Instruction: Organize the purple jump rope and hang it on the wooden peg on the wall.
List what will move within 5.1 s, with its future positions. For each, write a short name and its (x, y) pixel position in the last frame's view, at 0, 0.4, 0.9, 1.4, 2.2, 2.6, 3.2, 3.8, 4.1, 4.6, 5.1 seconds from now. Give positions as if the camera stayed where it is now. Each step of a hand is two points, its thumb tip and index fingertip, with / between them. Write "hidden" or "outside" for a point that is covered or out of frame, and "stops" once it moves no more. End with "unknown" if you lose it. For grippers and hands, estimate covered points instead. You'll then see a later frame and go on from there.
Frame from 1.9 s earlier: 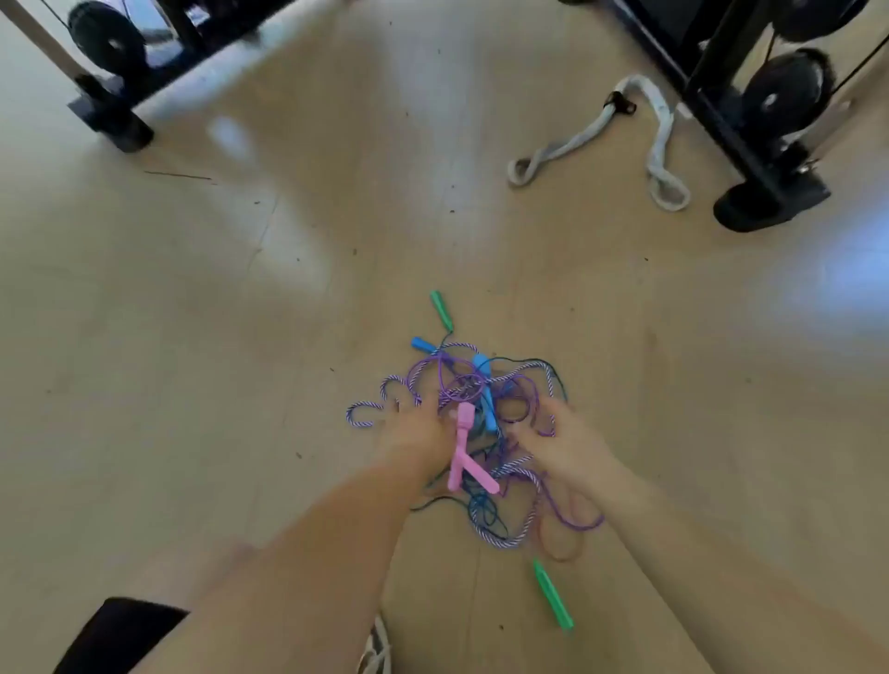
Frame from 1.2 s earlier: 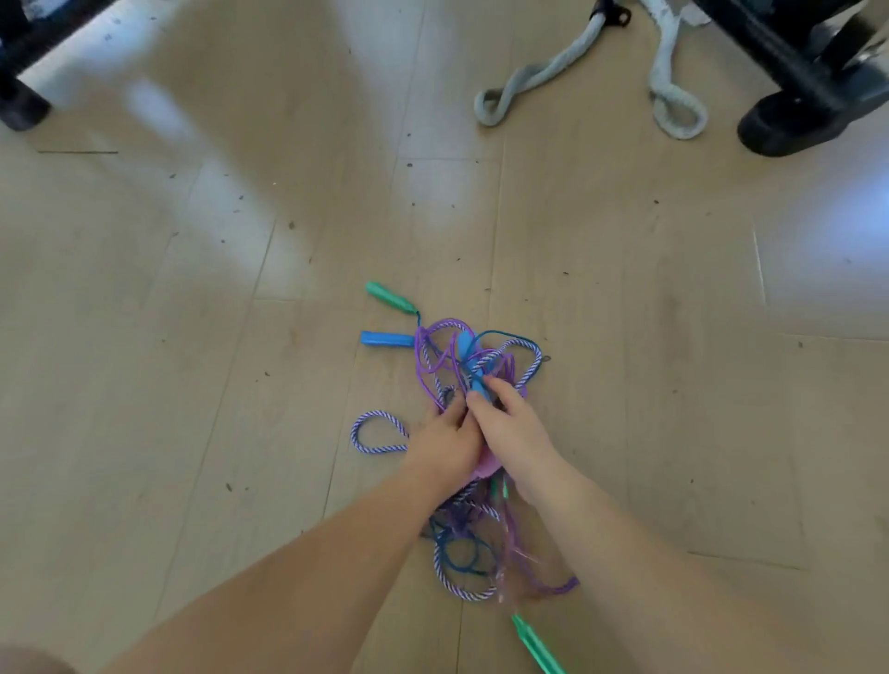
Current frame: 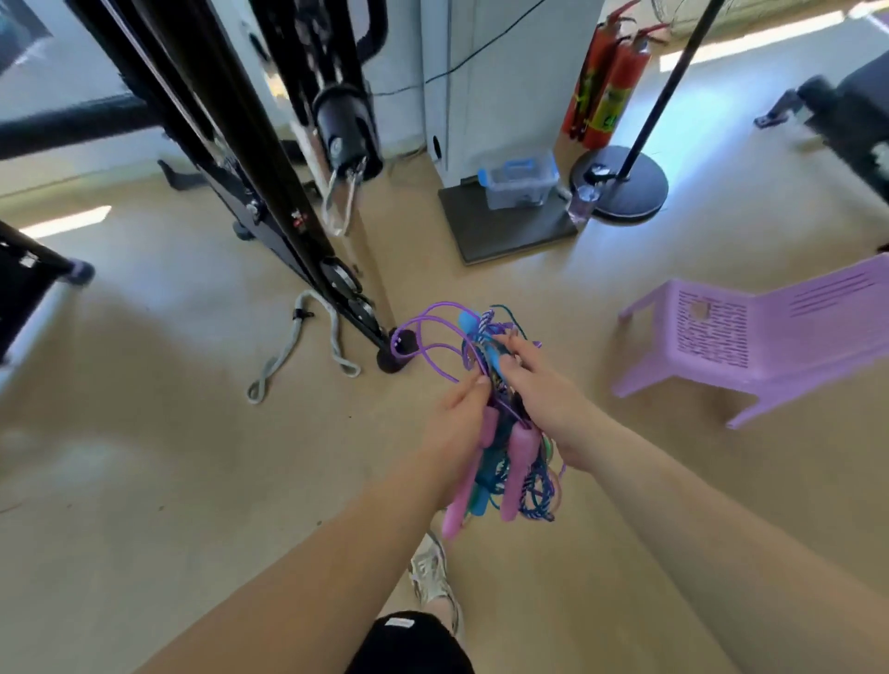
purple jump rope with pink handles: (486, 403) (607, 248) (581, 149) (516, 152) (492, 300) (488, 284) (503, 235) (489, 226) (484, 224) stops
tangled bunch of blue, green and striped jump ropes: (503, 424) (647, 238) (622, 112) (538, 117) (496, 281) (510, 274) stops
left hand: (488, 382)/(512, 377) (603, 235)/(622, 232) (577, 136)/(581, 125) (511, 155)/(516, 155) (484, 302)/(489, 302) (478, 280)/(481, 287) (481, 254)/(458, 242) (469, 224)/(464, 219) (457, 217)/(455, 215) (481, 231)/(484, 231) (478, 227)/(477, 224)
right hand: (500, 354)/(484, 343) (617, 213)/(604, 199) (578, 123)/(565, 125) (511, 141)/(511, 140) (489, 283)/(492, 283) (459, 267)/(474, 270) (472, 222)/(493, 224) (473, 207)/(476, 223) (476, 226)/(487, 234) (467, 188)/(473, 204) (474, 214)/(476, 218)

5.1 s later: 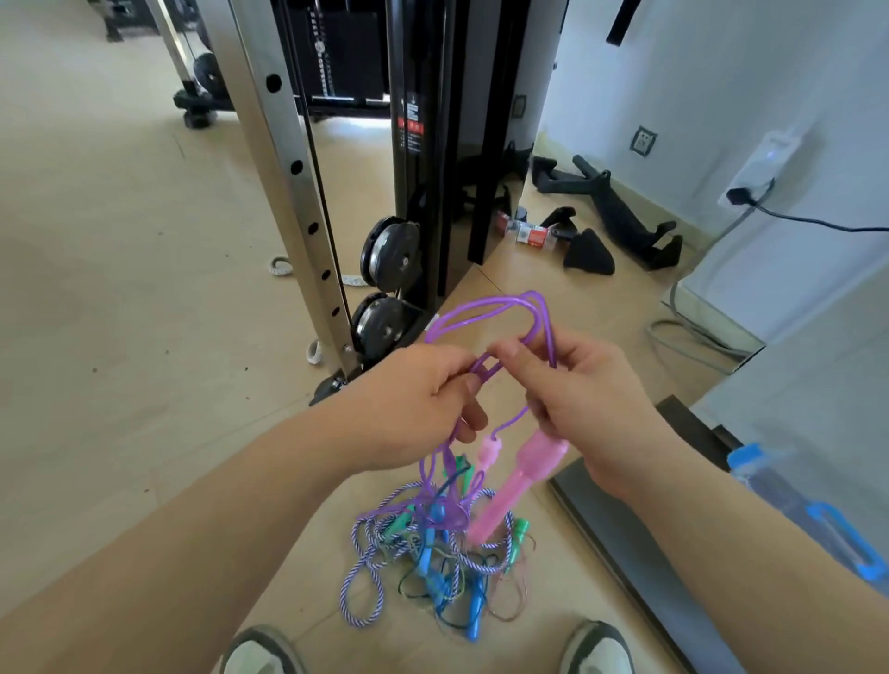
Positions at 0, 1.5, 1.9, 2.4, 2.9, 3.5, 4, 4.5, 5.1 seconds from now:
purple jump rope with pink handles: (486, 375) (484, 400) (464, 417) (471, 400) (555, 407) (473, 423) (486, 429) (486, 367) (494, 408)
left hand: (477, 375)/(497, 378) (455, 279)/(468, 275) (407, 300)/(421, 307) (434, 344)/(446, 325) (412, 456)/(400, 454) (485, 348)/(493, 371) (420, 289)/(440, 307) (456, 324)/(478, 331) (471, 309)/(488, 315)
right hand: (503, 343)/(496, 354) (509, 377)/(501, 391) (524, 432)/(532, 431) (519, 336)/(499, 385) (673, 303)/(631, 338) (511, 378)/(508, 415) (532, 390)/(516, 416) (512, 353)/(495, 371) (508, 385)/(492, 413)

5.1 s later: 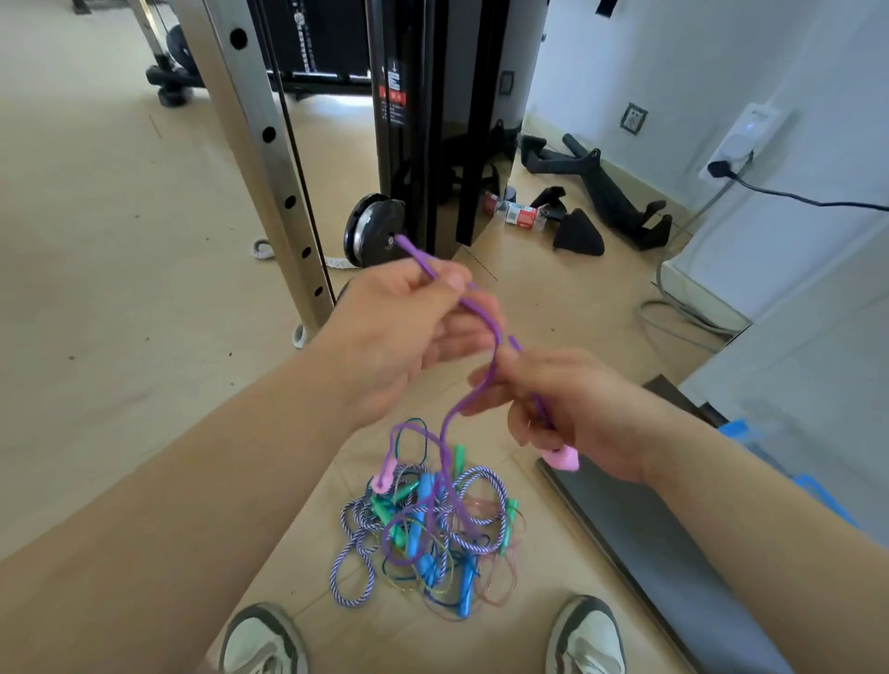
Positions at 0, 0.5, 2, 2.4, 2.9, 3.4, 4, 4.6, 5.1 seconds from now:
purple jump rope with pink handles: (479, 382) (480, 335) (489, 378) (486, 377) (511, 370) (554, 377) (485, 387) (507, 375) (510, 409)
left hand: (453, 279)/(471, 287) (447, 241)/(471, 248) (446, 275)/(469, 274) (378, 239)/(399, 243) (480, 345)/(499, 353) (547, 426)/(560, 384) (451, 247)/(469, 240) (494, 415)/(495, 434) (473, 360)/(466, 402)
right hand: (493, 358)/(477, 388) (513, 311)/(517, 318) (501, 323)/(493, 360) (505, 345)/(500, 375) (563, 304)/(552, 318) (589, 294)/(573, 306) (491, 413)/(469, 410) (530, 284)/(507, 305) (553, 357)/(539, 376)

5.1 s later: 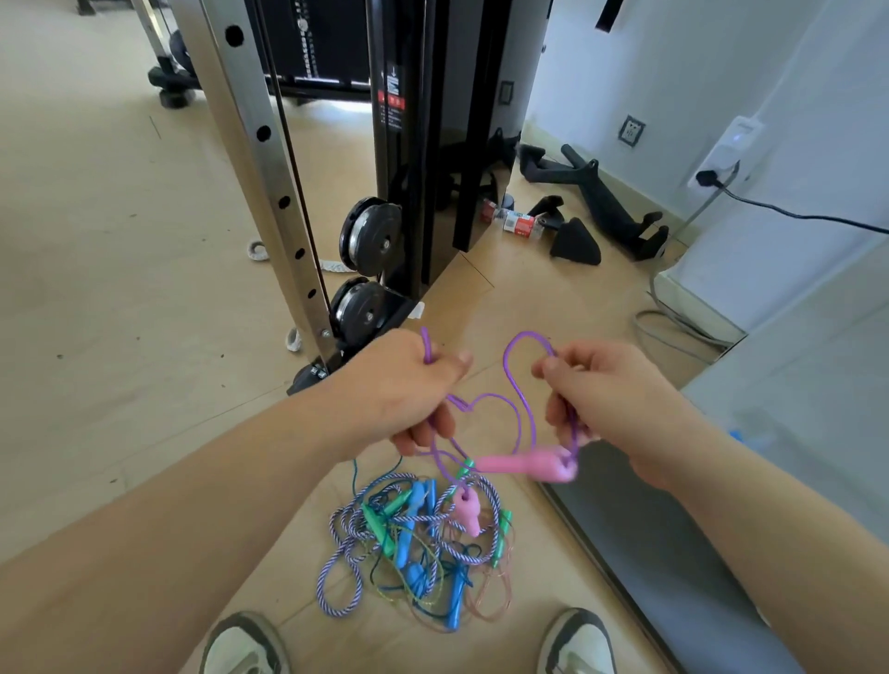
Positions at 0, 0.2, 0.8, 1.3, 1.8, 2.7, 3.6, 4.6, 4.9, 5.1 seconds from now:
purple jump rope with pink handles: (503, 410) (505, 410) (504, 377) (523, 350) (531, 376) (528, 375) (523, 370) (527, 379) (555, 345) (546, 345)
left hand: (465, 359)/(458, 402) (457, 441)/(428, 442) (461, 375)/(459, 408) (521, 322)/(519, 344) (480, 376)/(475, 416) (467, 360)/(482, 394) (464, 337)/(468, 386) (466, 337)/(475, 378) (528, 436)/(510, 461) (532, 395)/(517, 406)
right hand: (548, 358)/(533, 377) (534, 342)/(513, 365) (591, 315)/(574, 320) (532, 333)/(512, 344) (541, 302)/(518, 325) (540, 303)/(513, 323) (512, 307)/(472, 340) (525, 316)/(493, 350) (543, 310)/(534, 338) (524, 331)/(538, 352)

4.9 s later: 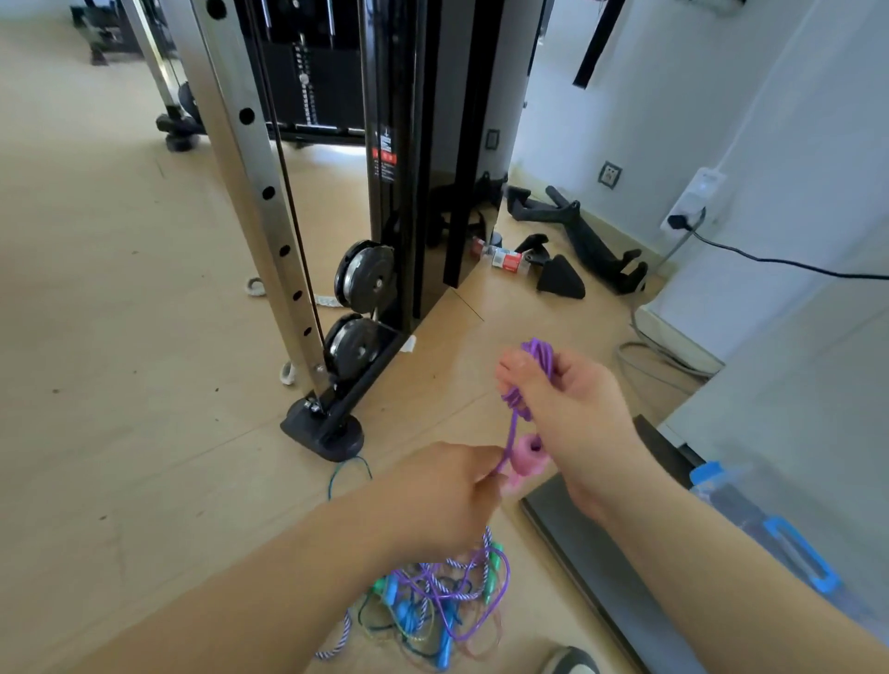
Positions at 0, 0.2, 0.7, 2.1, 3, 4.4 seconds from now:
purple jump rope with pink handles: (528, 389) (518, 390) (497, 412) (519, 400) (489, 425) (484, 421)
left hand: (505, 474)/(489, 498) (506, 436)/(492, 446) (444, 386)/(454, 417) (498, 490)/(488, 509) (448, 406)/(463, 433) (441, 393)/(448, 415)
right hand: (516, 358)/(509, 382) (500, 376)/(513, 395) (489, 364)/(462, 395) (495, 382)/(505, 408) (486, 382)/(457, 401) (495, 380)/(460, 416)

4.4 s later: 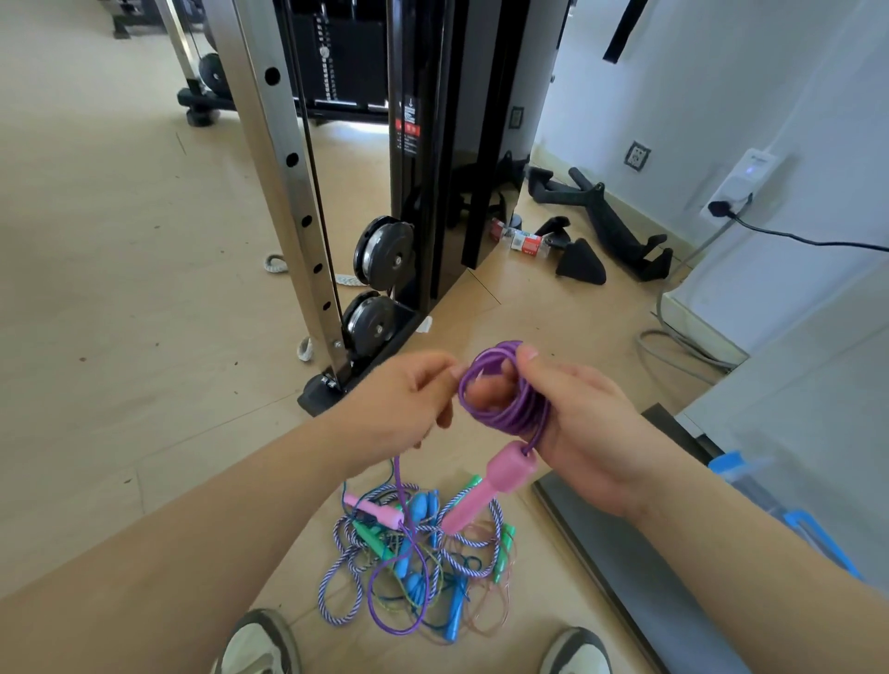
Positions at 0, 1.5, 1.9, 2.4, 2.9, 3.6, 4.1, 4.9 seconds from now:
purple jump rope with pink handles: (507, 396) (520, 392) (500, 391) (534, 370) (476, 418) (491, 404) (536, 400) (493, 414)
left hand: (464, 367)/(469, 389) (507, 368)/(507, 387) (459, 380)/(456, 415) (524, 459)/(511, 453) (457, 363)/(468, 360) (477, 388)/(491, 384) (432, 406)/(446, 411) (391, 334)/(416, 340)
right hand: (520, 354)/(483, 389) (531, 333)/(515, 401) (517, 345)/(510, 394) (535, 355)/(524, 369) (482, 359)/(467, 415) (476, 413)/(487, 390) (525, 378)/(519, 372) (489, 389)/(485, 388)

